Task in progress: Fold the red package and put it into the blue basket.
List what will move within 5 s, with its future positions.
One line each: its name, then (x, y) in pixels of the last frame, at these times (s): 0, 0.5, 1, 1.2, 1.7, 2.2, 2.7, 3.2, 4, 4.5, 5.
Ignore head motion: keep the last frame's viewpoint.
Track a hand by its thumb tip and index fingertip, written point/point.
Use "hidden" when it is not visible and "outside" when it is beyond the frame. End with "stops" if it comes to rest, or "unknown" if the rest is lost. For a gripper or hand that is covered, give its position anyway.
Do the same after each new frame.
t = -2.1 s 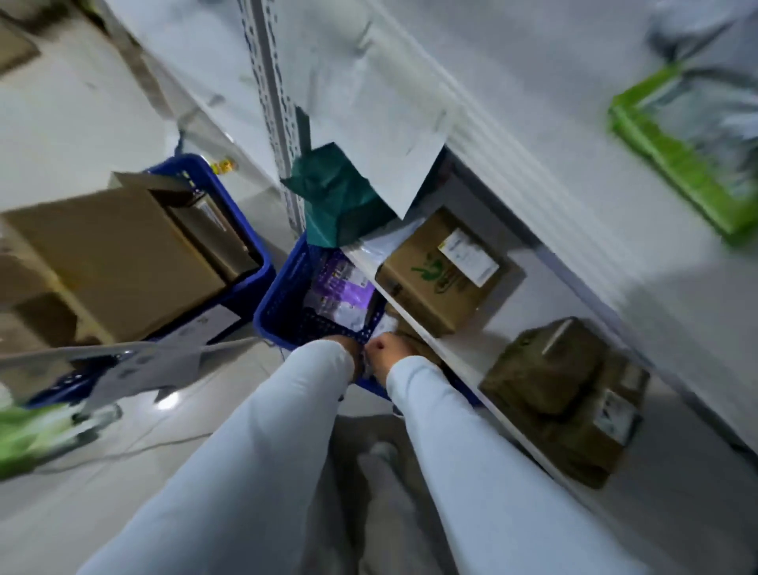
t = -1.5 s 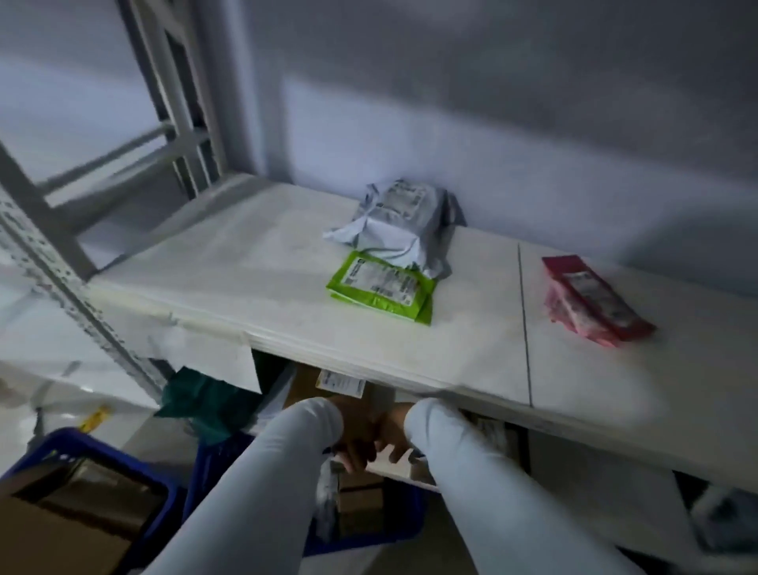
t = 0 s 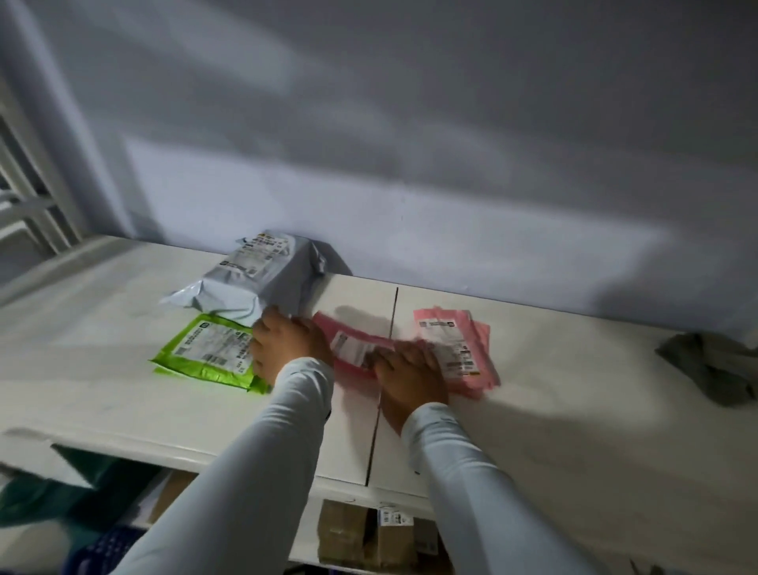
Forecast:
red package: (359, 352) (334, 367) (333, 373) (335, 372) (322, 385) (328, 381) (238, 365) (35, 438) outside outside outside
left hand: (295, 324)/(275, 315) (339, 370)/(337, 340) (341, 370)/(337, 338) (337, 369)/(334, 339) (285, 370)/(265, 339) (300, 353)/(276, 359) (169, 347)/(177, 356) outside outside outside outside
right hand: (387, 381)/(372, 372) (342, 377)/(349, 361) (342, 376)/(350, 344) (347, 374)/(361, 352) (376, 370)/(407, 348) (390, 324)/(391, 359) (295, 349)/(302, 370) (105, 395)/(128, 399) outside outside outside

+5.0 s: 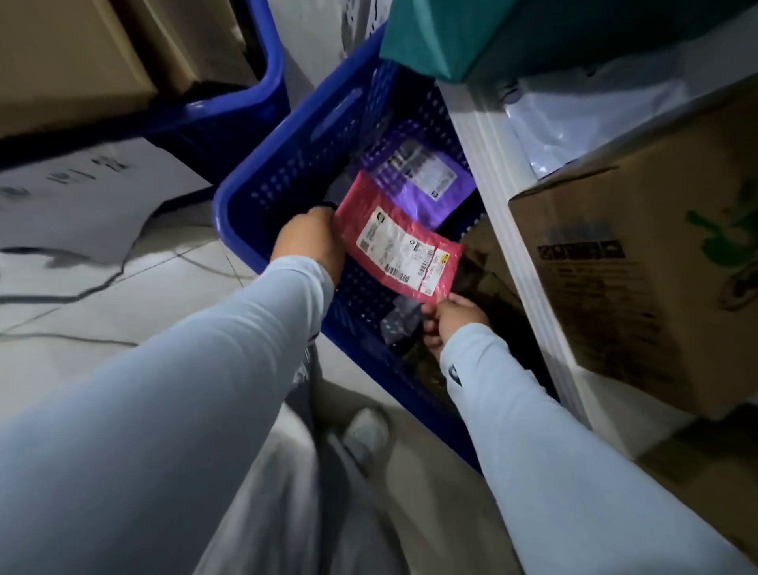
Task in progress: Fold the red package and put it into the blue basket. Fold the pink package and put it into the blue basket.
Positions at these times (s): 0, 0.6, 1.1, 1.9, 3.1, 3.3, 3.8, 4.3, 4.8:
red package: (397, 245) (415, 172) (415, 172) hidden hidden hidden hidden hidden hidden
left hand: (340, 226)/(339, 228) (348, 205)/(340, 200) (377, 310)/(377, 330) unknown
right hand: (440, 304)/(427, 294) (436, 231)/(424, 235) (477, 333)/(446, 339) unknown

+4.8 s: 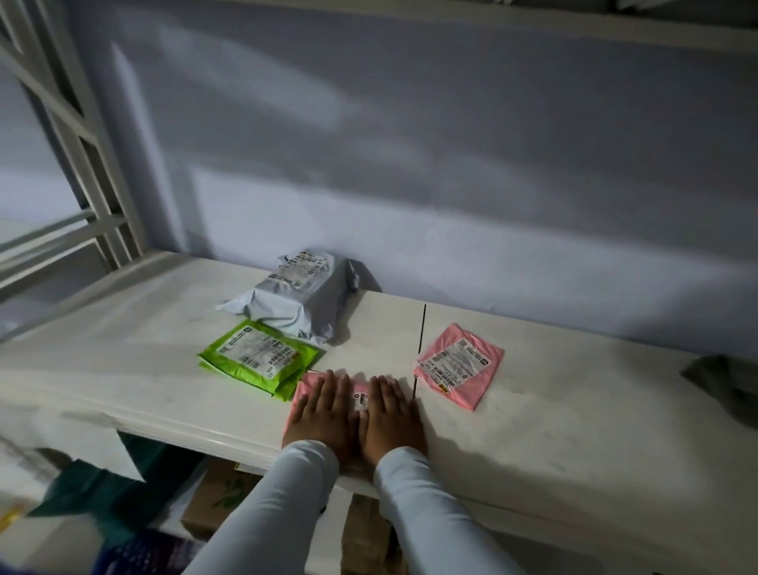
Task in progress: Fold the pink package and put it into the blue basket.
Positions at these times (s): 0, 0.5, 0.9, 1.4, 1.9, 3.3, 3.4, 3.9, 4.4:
pink package: (356, 411) (355, 408) (333, 406) (334, 403) (334, 404) (334, 404) (334, 404) (335, 405) (342, 410)
left hand: (362, 405)/(343, 368) (356, 402)/(343, 370) (336, 401)/(335, 365) (336, 402)/(327, 363) unknown
right hand: (359, 423)/(363, 419) (359, 425)/(367, 421) (336, 404)/(334, 384) (336, 412)/(347, 401) (338, 412)/(346, 397) (341, 409)/(346, 385) (341, 409)/(345, 389) (342, 410)/(347, 380) (357, 415)/(372, 390)

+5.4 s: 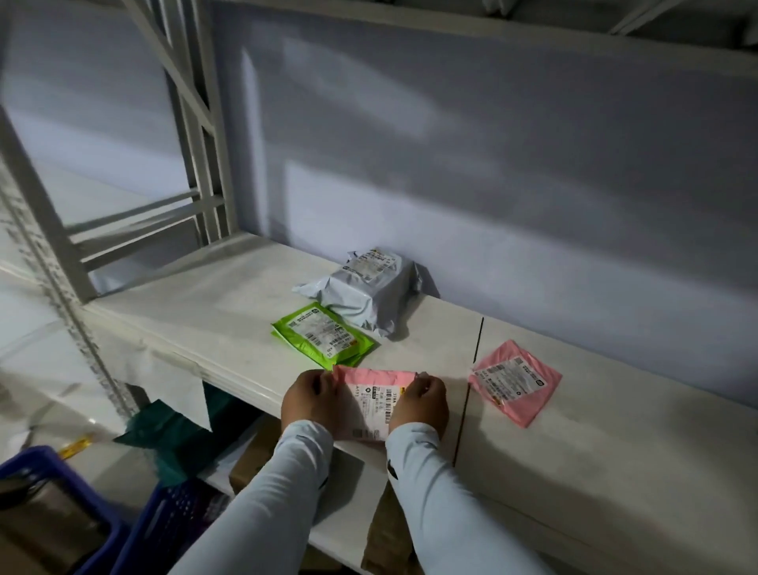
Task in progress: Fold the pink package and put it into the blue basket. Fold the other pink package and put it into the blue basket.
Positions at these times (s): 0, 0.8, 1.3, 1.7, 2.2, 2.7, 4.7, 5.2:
pink package: (370, 404) (147, 472) (125, 553) outside (197, 561) (210, 522) hidden hidden
left hand: (332, 367)/(334, 384) (65, 457)/(75, 470) (74, 561)/(73, 552) outside/(122, 570) outside (170, 566)/(167, 568) unknown
right hand: (427, 378)/(420, 383) (176, 458)/(205, 445) (158, 554)/(161, 542) outside (230, 565)/(226, 560) (232, 530)/(231, 524) (404, 352)/(391, 360) (520, 390)/(547, 401)

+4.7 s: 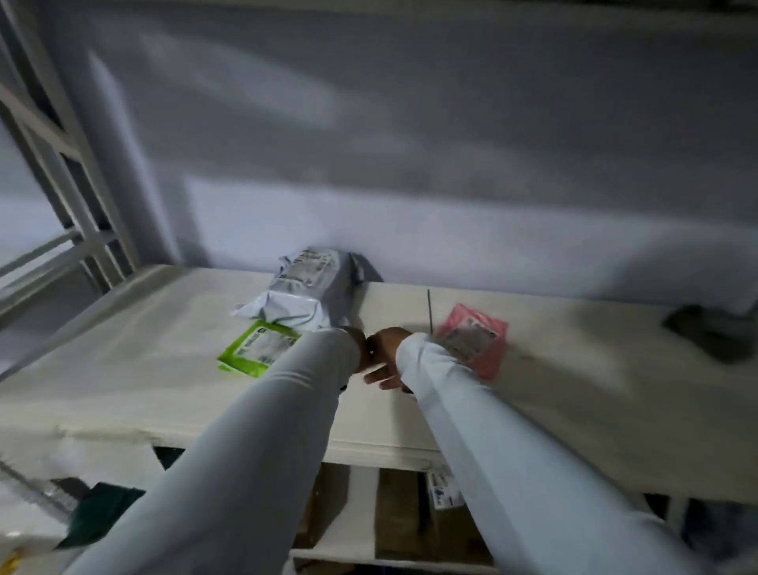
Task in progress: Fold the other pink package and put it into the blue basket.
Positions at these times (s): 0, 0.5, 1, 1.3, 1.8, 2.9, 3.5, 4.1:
pink package: (471, 339) (463, 341) (455, 326) (453, 325) (461, 324) (402, 402) (393, 391) (391, 391)
right hand: (366, 347)/(356, 359) (478, 348)/(502, 350) (463, 342)/(464, 346) (447, 356)/(451, 334) (445, 338)/(444, 340) (390, 353)/(388, 331) (403, 345)/(407, 319) (402, 355)/(414, 335)

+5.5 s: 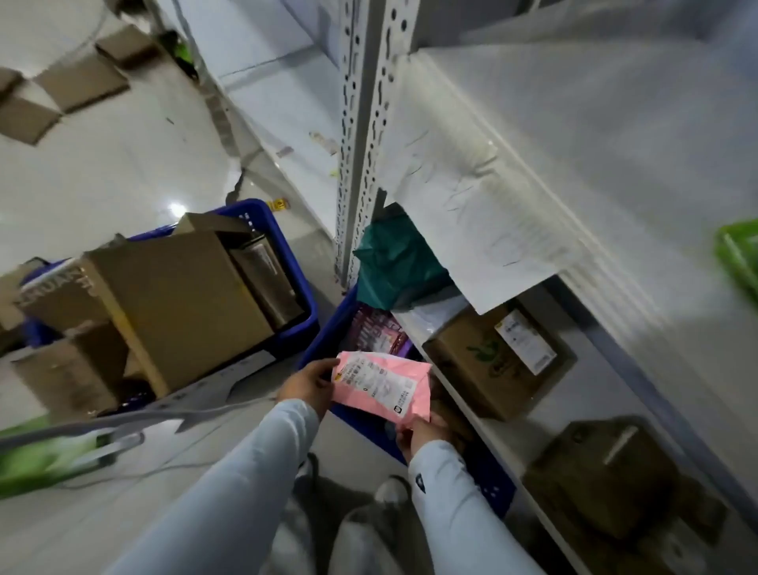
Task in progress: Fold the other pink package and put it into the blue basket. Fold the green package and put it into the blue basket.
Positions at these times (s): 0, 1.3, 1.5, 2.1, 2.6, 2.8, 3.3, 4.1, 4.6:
pink package: (380, 385) (376, 331) (376, 331) (376, 331) hidden hidden hidden hidden hidden
green package: (740, 255) (740, 255) (740, 255) (740, 255) (740, 255) (740, 255) outside outside outside
left hand: (326, 390)/(338, 363) (364, 360)/(358, 354) (363, 374)/(359, 371) (374, 400)/(373, 398) (588, 342)/(576, 339) (721, 305)/(747, 311) outside/(723, 240) outside outside
right hand: (411, 420)/(406, 413) (385, 374)/(381, 373) (386, 391)/(377, 390) (415, 424)/(395, 429) (620, 351)/(581, 349) outside outside outside outside

